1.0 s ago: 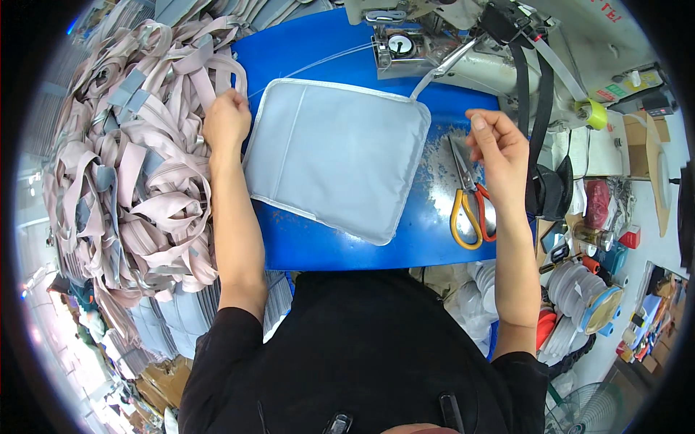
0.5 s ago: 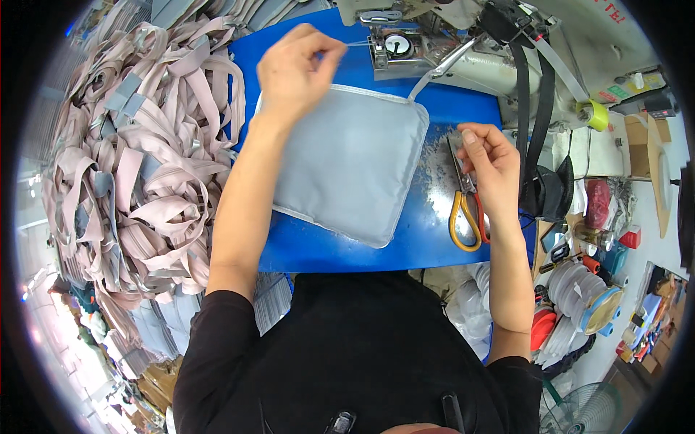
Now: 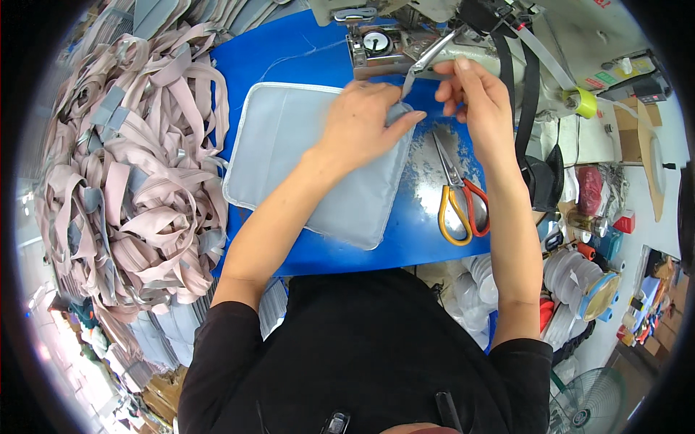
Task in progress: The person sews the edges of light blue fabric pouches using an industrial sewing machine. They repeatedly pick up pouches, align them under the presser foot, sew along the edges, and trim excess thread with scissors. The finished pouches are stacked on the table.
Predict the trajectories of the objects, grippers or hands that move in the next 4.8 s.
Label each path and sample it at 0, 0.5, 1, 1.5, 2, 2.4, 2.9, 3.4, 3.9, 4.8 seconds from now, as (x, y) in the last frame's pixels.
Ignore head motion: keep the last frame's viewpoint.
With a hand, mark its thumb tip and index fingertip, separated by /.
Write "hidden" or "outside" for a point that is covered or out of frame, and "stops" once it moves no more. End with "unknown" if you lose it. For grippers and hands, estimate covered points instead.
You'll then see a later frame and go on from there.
light blue fabric pouch: (315, 163) (273, 152) (273, 162) (272, 129) (265, 142) (268, 138) (281, 122) (293, 120) (299, 111) (303, 81)
grey binding tape: (547, 59) (547, 59) (547, 59) (547, 59) (524, 48) (524, 57) (543, 75) (547, 84) (545, 92) (538, 94)
metal binding folder attachment: (434, 51) (408, 44) (396, 39) (393, 44) stops
left hand: (408, 107)/(399, 98) (346, 71)/(348, 55) (326, 76)/(324, 68) (360, 85)/(355, 68) (316, 81)/(314, 74) (336, 73)/(338, 68) (352, 66)/(337, 66) (333, 58)/(332, 60) (338, 41)/(345, 26) (323, 31)/(352, 13)
right hand: (461, 62)/(437, 69) (405, 53)/(388, 77) (380, 47)/(364, 70) (469, 108)/(472, 96) (517, 54)/(517, 47) (533, 56)/(542, 67) (561, 84)/(565, 96) (567, 100)/(570, 110) (566, 113)/(567, 124) (559, 118)/(562, 132)

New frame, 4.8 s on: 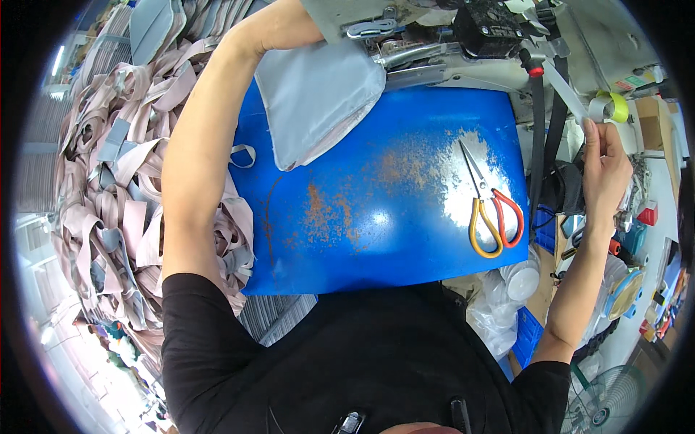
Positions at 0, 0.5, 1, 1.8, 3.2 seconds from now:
light blue fabric pouch: (317, 95) (333, 83) (305, 94) (302, 125) (304, 165)
left hand: (331, 39)/(360, 17) (330, 77)/(324, 63) (318, 135)/(307, 95) (391, 181)/(415, 157) (319, 119)/(312, 97)
right hand: (588, 121)/(591, 134) (551, 157)/(562, 148) (359, 95)/(376, 81) (358, 95)/(358, 87) (375, 84)/(370, 75)

